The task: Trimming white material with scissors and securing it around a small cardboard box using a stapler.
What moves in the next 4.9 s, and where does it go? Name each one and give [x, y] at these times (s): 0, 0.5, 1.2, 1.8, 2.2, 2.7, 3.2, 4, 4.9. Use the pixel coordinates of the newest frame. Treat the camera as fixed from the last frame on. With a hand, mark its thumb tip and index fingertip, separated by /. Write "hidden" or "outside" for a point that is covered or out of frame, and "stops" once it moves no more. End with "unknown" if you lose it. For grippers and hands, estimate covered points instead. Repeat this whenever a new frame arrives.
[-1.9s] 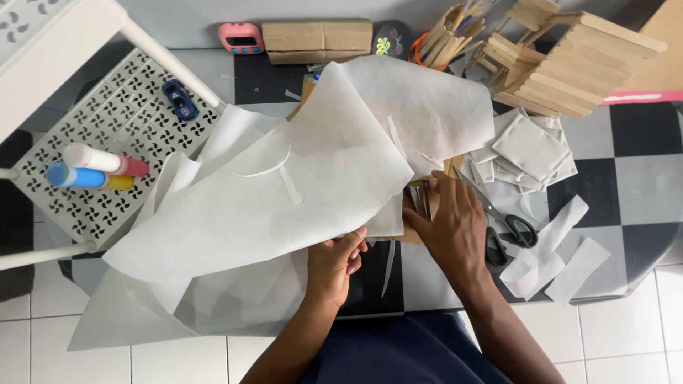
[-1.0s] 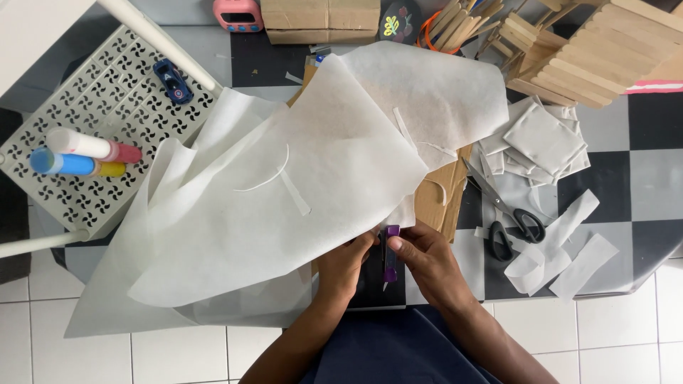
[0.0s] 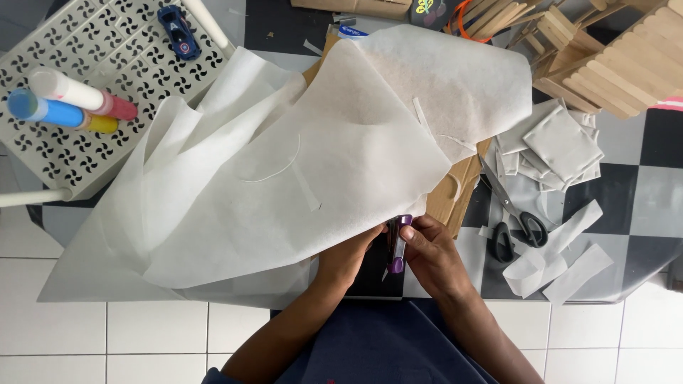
purple stapler: [399, 244] [396, 242] [402, 245] [415, 237] [425, 232] [437, 225] stops
white fabric sheet: [315, 181] [315, 180] [309, 175] [323, 172] [330, 182] [319, 150] [339, 145] [320, 136] [312, 112]
small red and brown cardboard piece: hidden hidden hidden hidden hidden [444, 224] [502, 224] [418, 152] [437, 136]
left hand: [388, 213]/[386, 200] [396, 210]/[395, 191] [353, 205]/[348, 198] [361, 208]/[369, 201] [394, 263]/[400, 264] [281, 177]/[302, 181] [331, 222]/[400, 192] [283, 162]/[286, 194] [397, 178]/[398, 164]
right hand: [401, 224]/[395, 223] [398, 225]/[393, 224] [400, 234]/[407, 223] [423, 208]/[418, 190] [442, 214]/[448, 188] [471, 202]/[470, 189] [540, 125]/[517, 151] [443, 119]/[442, 124] [468, 85]/[459, 73]

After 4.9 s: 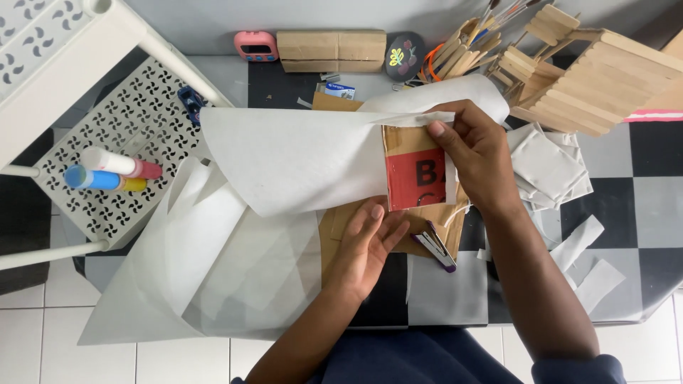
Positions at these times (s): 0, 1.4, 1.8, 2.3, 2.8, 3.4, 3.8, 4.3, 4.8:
black-handled scissors: [516, 247] [516, 247] [516, 247] [546, 278] [521, 181] [490, 168] [493, 168] [493, 169] [464, 189]
white fabric sheet: [304, 158] [306, 157] [303, 159] [302, 156] [311, 157] [315, 165] [319, 157] [318, 159] [328, 145]
left hand: [384, 208]/[389, 195] [398, 202]/[382, 182] [394, 201]/[389, 188] [394, 199]/[390, 188] [416, 199]/[391, 177] [369, 218]/[369, 194] [378, 215]/[372, 174] [376, 237]/[376, 163] [394, 217]/[389, 166]
right hand: [434, 123]/[427, 113] [503, 189]/[505, 188] [510, 264]/[526, 233] [555, 298]/[533, 264] [459, 211]/[483, 177] [439, 197]/[461, 172] [442, 194]/[462, 169] [438, 196]/[457, 171] [431, 211]/[448, 184]

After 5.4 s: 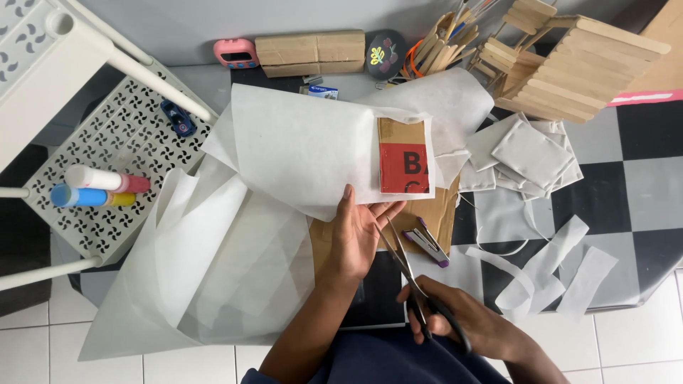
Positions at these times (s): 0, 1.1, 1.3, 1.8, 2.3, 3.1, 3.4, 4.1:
black-handled scissors: [414, 288] [399, 261] [409, 269] [458, 282] [489, 181] [477, 172] [475, 187] [415, 293]
small red and brown cardboard piece: [403, 157] [406, 154] [407, 154] [404, 158] [419, 175] [412, 169] [406, 164] [405, 150]
left hand: [348, 188]/[383, 173] [376, 179]/[372, 205] [390, 181]/[377, 203] [388, 190]/[383, 186] [404, 202]/[382, 183] [401, 199]/[382, 177] [401, 196]/[376, 171] [398, 195]/[369, 155]
right hand: [430, 320]/[399, 304] [392, 288]/[385, 263] [411, 301]/[393, 275] [456, 327]/[429, 284] [427, 205]/[466, 170] [427, 196]/[457, 167] [434, 232]/[450, 188] [400, 311]/[405, 282]

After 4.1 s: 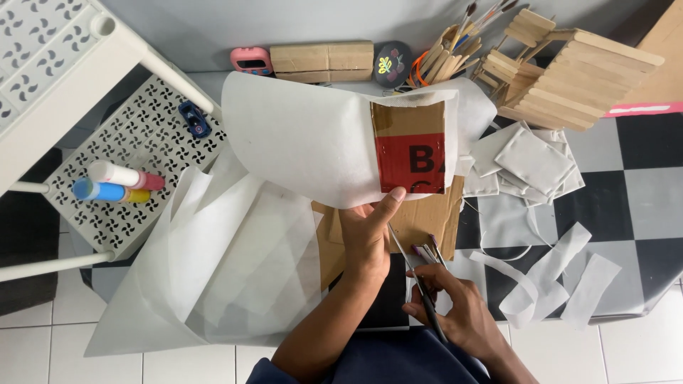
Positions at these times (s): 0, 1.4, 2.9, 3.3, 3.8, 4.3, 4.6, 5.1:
black-handled scissors: [418, 284] [413, 262] [408, 258] stops
white fabric sheet: [309, 141] [327, 147] [335, 146] [331, 146] [329, 148] [334, 145] stops
small red and brown cardboard piece: [410, 148] [456, 193] [451, 185] [449, 185] [447, 186] [453, 189] stops
left hand: [402, 190]/[375, 153] [432, 229]/[424, 213] [431, 220]/[415, 203] [431, 219]/[417, 213] [429, 221]/[423, 221] [430, 224]/[422, 218] [433, 226]/[426, 221] [431, 226]/[426, 214]
right hand: [403, 308]/[407, 279] [395, 288]/[411, 240] [396, 291]/[404, 250] [393, 286]/[403, 252] [389, 284]/[403, 259] [390, 285]/[402, 241] [396, 287]/[402, 244] [397, 290]/[400, 244]

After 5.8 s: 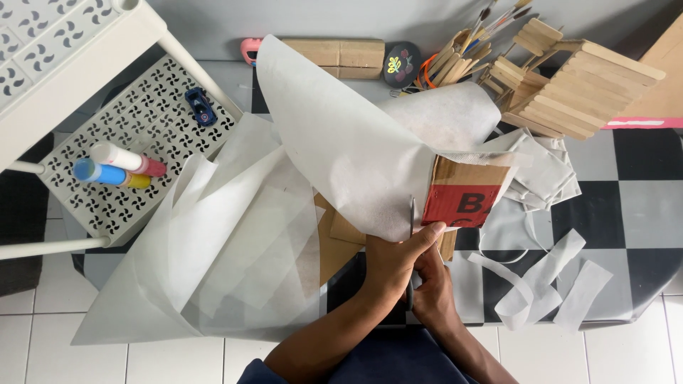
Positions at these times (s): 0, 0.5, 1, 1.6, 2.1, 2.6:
black-handled scissors: [412, 256] [410, 256] [407, 256] [430, 276] [432, 248] [438, 243]
white fabric sheet: [347, 141] [340, 145] [335, 147] [306, 128] [342, 135] [350, 129]
small red and brown cardboard piece: [464, 193] [460, 191] [455, 188] [406, 144] [432, 160] [433, 154]
left hand: [441, 224]/[433, 214] [438, 224]/[428, 213] [437, 223]/[427, 215] [396, 182]/[383, 176] [421, 197]/[415, 191] [380, 175]/[389, 183]
right hand: [406, 288]/[406, 245] [403, 290]/[404, 244] [401, 288]/[405, 239] [446, 330]/[419, 280] [443, 289]/[421, 259] [450, 269]/[420, 254]

